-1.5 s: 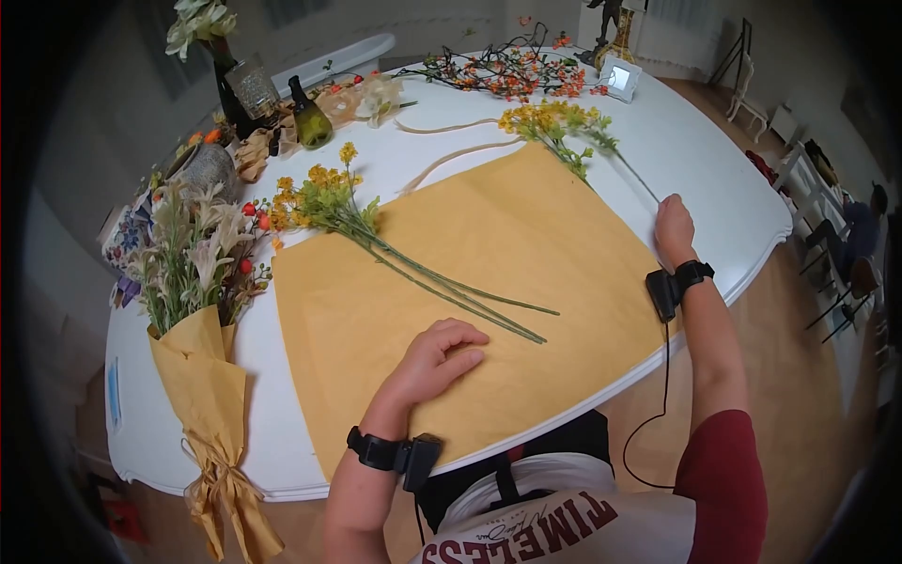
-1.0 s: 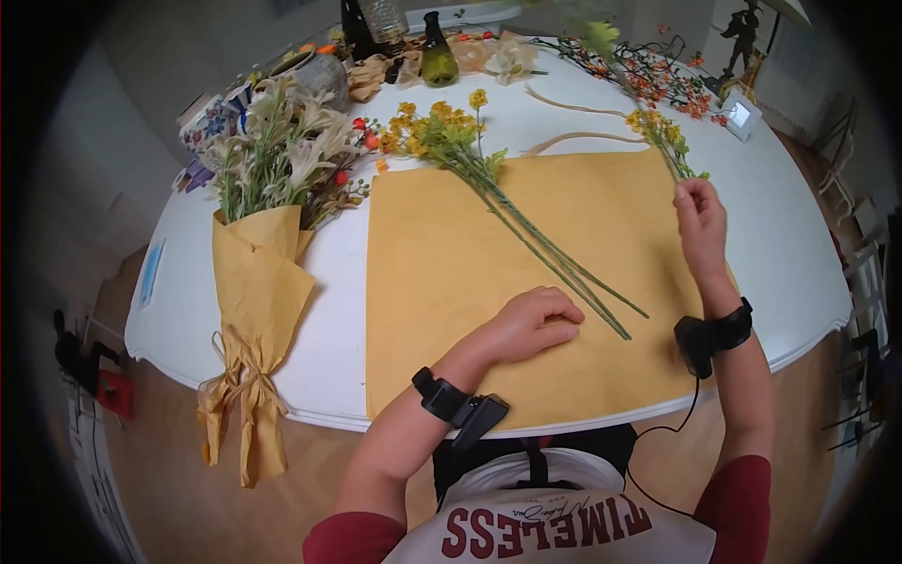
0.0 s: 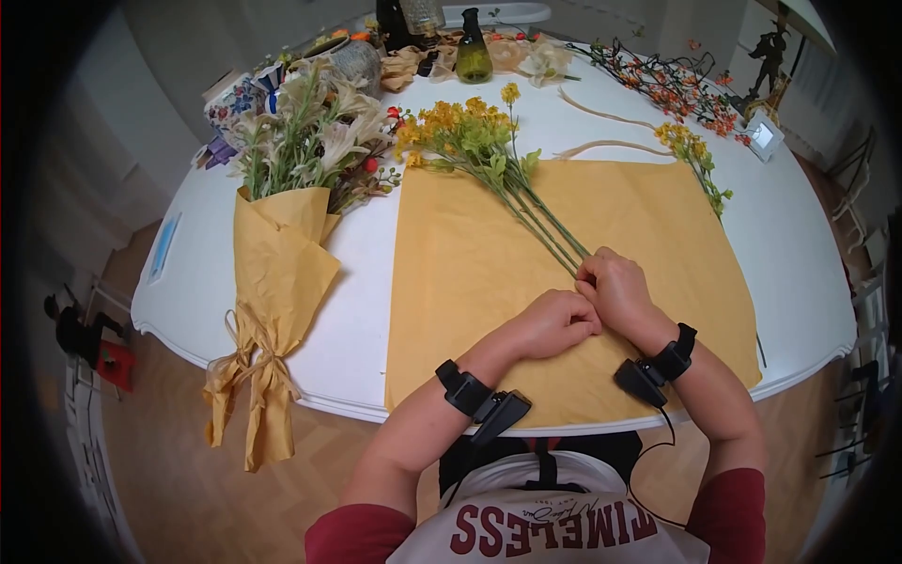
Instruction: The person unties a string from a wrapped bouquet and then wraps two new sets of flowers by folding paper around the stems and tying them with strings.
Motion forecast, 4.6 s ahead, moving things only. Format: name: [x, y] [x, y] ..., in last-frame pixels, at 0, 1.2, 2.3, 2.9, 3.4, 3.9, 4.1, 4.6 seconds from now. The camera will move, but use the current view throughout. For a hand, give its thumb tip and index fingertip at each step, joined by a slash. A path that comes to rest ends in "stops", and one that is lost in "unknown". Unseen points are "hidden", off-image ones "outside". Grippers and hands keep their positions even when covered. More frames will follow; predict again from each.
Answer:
yellow flower stem: [710, 193] [709, 202] [745, 134] [532, 175] [529, 177] hidden hidden hidden
left hand: [590, 333]/[593, 330] [586, 327]/[598, 279] [584, 323]/[592, 279] [583, 325]/[593, 280] [585, 321]/[594, 278] [585, 314]/[598, 272] [600, 294]/[612, 256] [601, 300]/[610, 266]
right hand: [583, 281]/[586, 277] [745, 281]/[746, 281] [756, 213]/[752, 211] [596, 239]/[596, 237] [605, 262]/[605, 252] [620, 282]/[619, 280] [621, 284]/[618, 281] [695, 263]/[691, 254]

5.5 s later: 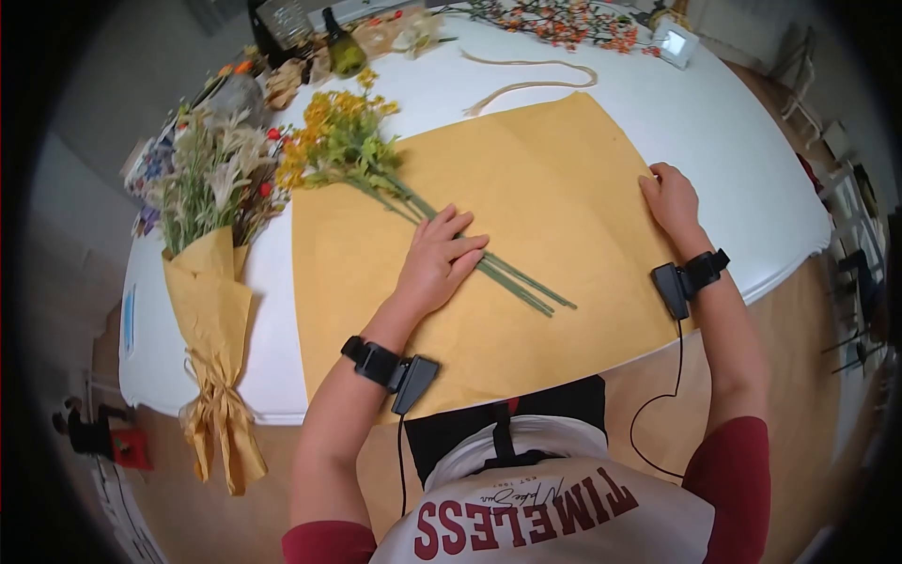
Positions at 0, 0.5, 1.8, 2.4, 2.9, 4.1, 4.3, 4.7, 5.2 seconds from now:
yellow wrapping paper sheet: [482, 250] [480, 251] [484, 254] [496, 267] [498, 262] [441, 266] [440, 263] [434, 259] [441, 262]
left hand: [473, 255]/[480, 239] [477, 255]/[481, 241] [474, 257]/[486, 204] [476, 259]/[491, 231] [472, 259]/[490, 229] [451, 256]/[440, 227] [443, 252]/[434, 222] [323, 213]/[361, 205] [365, 236]/[356, 242]
right hand: [648, 177]/[655, 172] [562, 218]/[568, 217] [528, 249]/[527, 238] [609, 327]/[602, 323] [618, 259]/[629, 246] [474, 323]/[474, 308] [471, 329]/[467, 316] [465, 334]/[457, 308] [499, 340]/[479, 305]

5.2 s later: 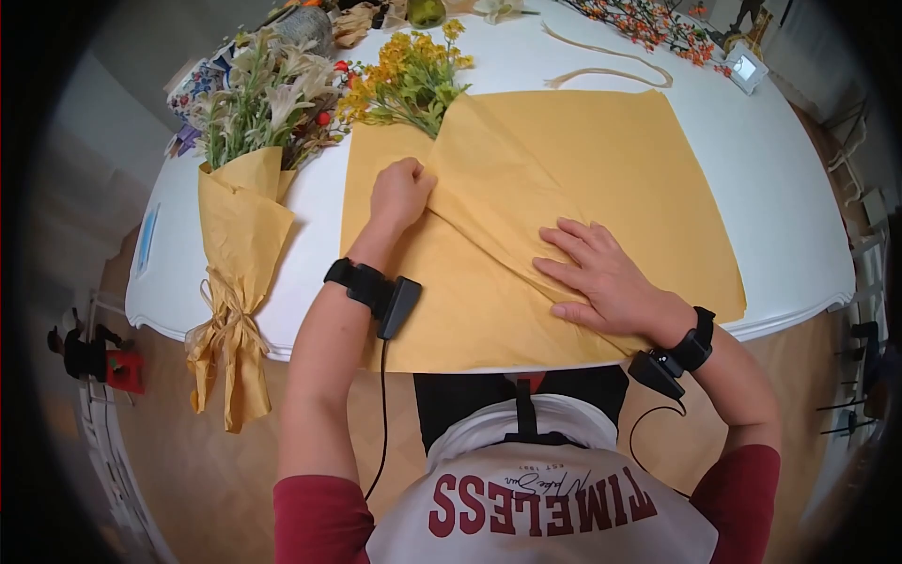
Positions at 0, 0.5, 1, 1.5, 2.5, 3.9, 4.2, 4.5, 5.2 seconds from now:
yellow wrapping paper sheet: [505, 220] [504, 233] [517, 231] [530, 230] [571, 228] [522, 221] stops
left hand: [430, 180]/[419, 184] [527, 280]/[522, 276] [526, 303]/[531, 286] [515, 275]/[529, 266] [512, 294]/[551, 259] [478, 188]/[480, 196] [466, 191]/[469, 197] [462, 193]/[465, 200] [416, 198]/[417, 186]
right hand: [559, 307]/[545, 267] [558, 304]/[546, 259] [564, 290]/[551, 255] [590, 330]/[595, 305] [694, 252]/[700, 243] [570, 322]/[552, 284] [583, 309]/[572, 284] [609, 313]/[588, 292] [616, 307]/[615, 298]

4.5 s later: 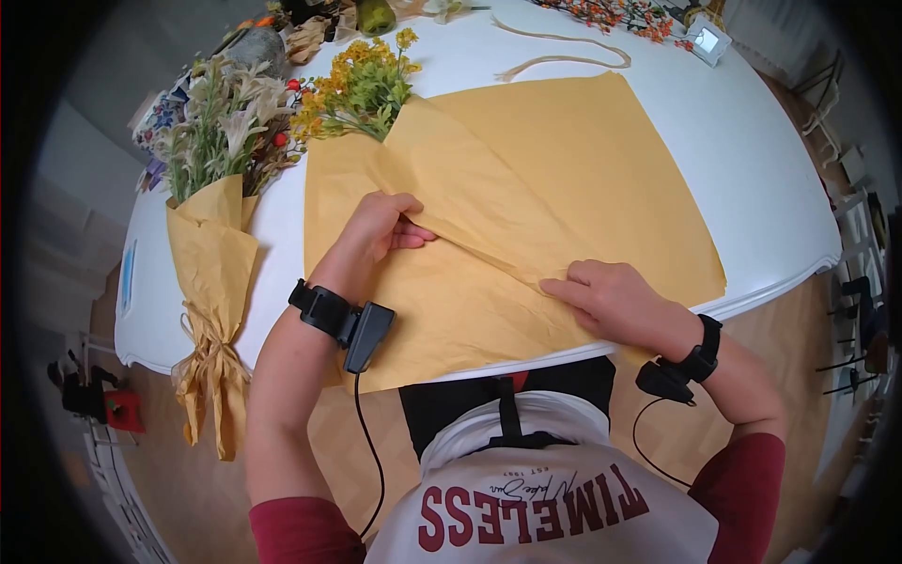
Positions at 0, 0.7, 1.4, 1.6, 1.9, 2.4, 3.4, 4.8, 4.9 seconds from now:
yellow wrapping paper sheet: [476, 226] [480, 228] [500, 231] [496, 223] [471, 220] [468, 212] [436, 220] [488, 208] [488, 208]
left hand: [416, 200]/[421, 207] [373, 211]/[373, 198] [480, 244]/[509, 227] [476, 251]/[508, 229] [462, 253]/[488, 233] [451, 264]/[472, 231] [402, 191]/[438, 186] [548, 176]/[541, 161] [544, 171]/[538, 156]
right hand: [577, 307]/[553, 289] [584, 300]/[583, 291] [620, 299]/[613, 289] [570, 244]/[572, 209] [560, 261]/[551, 220] [576, 232]/[532, 202] [537, 266]/[504, 233] [539, 249]/[525, 210] [546, 252]/[533, 220]

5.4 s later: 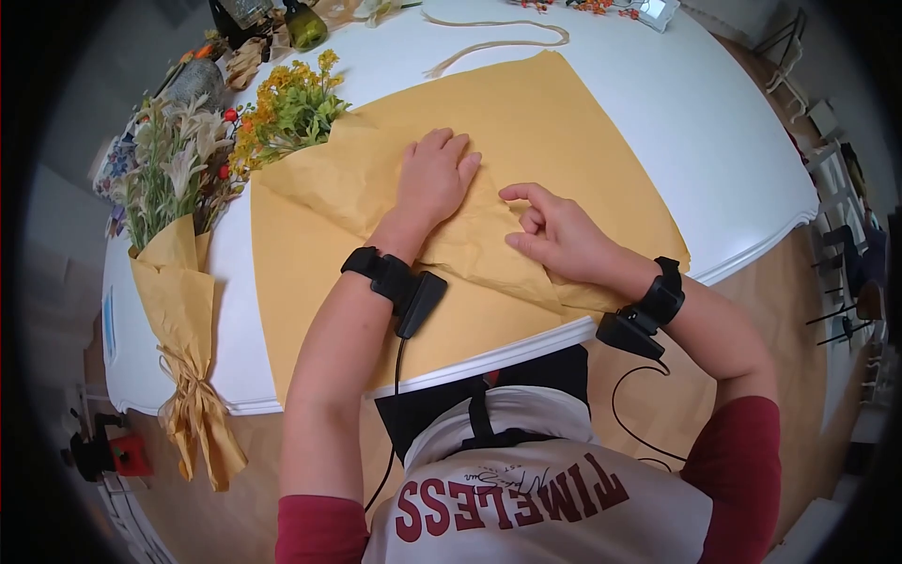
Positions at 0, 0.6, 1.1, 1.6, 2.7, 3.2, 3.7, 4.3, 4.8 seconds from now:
bunch of yellow flowers: [309, 125] [309, 125] [309, 125] [309, 125] [309, 125] [309, 125] [311, 101] [309, 106] [308, 109]
yellow wrapping paper sheet: [437, 219] [432, 199] [405, 197] [426, 200] [410, 189] [397, 178] [391, 166] [412, 184] [415, 186]
left hand: [474, 155]/[465, 138] [343, 171]/[318, 148] [488, 220]/[486, 180] [430, 151]/[426, 135] [373, 127]/[361, 103] [437, 203]/[444, 195] [444, 187]/[462, 177] [445, 204]/[455, 188] [441, 214]/[454, 197]
right hand: [514, 237]/[506, 203] [525, 231]/[512, 211] [522, 231]/[510, 223] [527, 239]/[516, 230] [441, 203]/[453, 167] [441, 189]/[453, 157] [437, 187]/[446, 147] [454, 146]/[466, 120] [447, 165]/[444, 165]

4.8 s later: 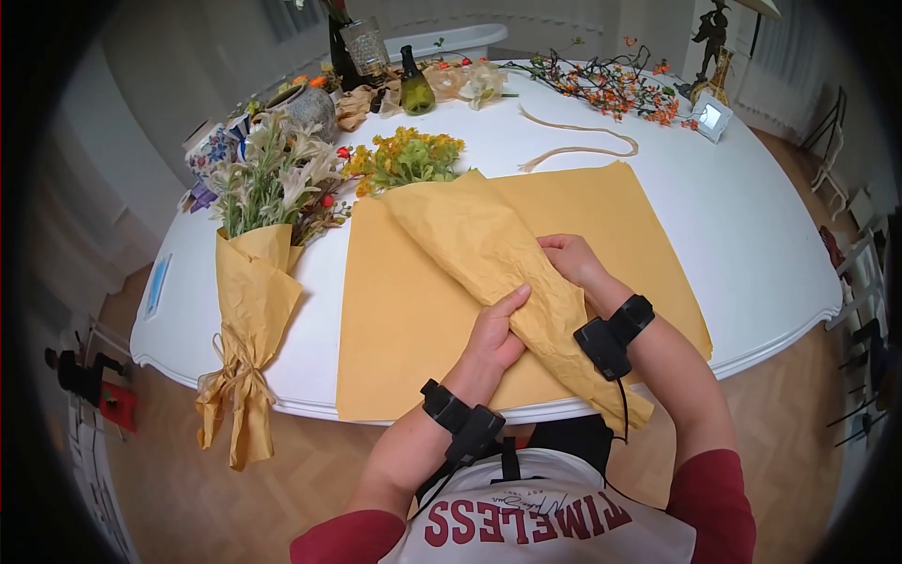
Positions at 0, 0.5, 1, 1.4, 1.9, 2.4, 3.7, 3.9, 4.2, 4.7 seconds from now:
yellow wrapping paper sheet: [500, 261] [498, 259] [488, 260] [489, 263] [489, 281] [489, 281] [488, 277] [490, 278] [490, 272] [492, 268]
left hand: [525, 285]/[533, 275] [524, 287]/[530, 275] [517, 283]/[524, 275] [468, 303]/[449, 280] [522, 297]/[525, 265] [523, 299]/[525, 266] [519, 292]/[522, 264] [511, 284]/[515, 255] [485, 344]/[495, 332] [493, 313]/[519, 302]
right hand: [532, 248]/[528, 248] [514, 255]/[507, 257] [525, 288]/[529, 292] [527, 299]/[542, 295] [542, 310]/[568, 307] [580, 171]/[581, 172] [530, 318]/[556, 303] [533, 322]/[543, 303] [535, 313]/[536, 311] [533, 309]/[526, 309]

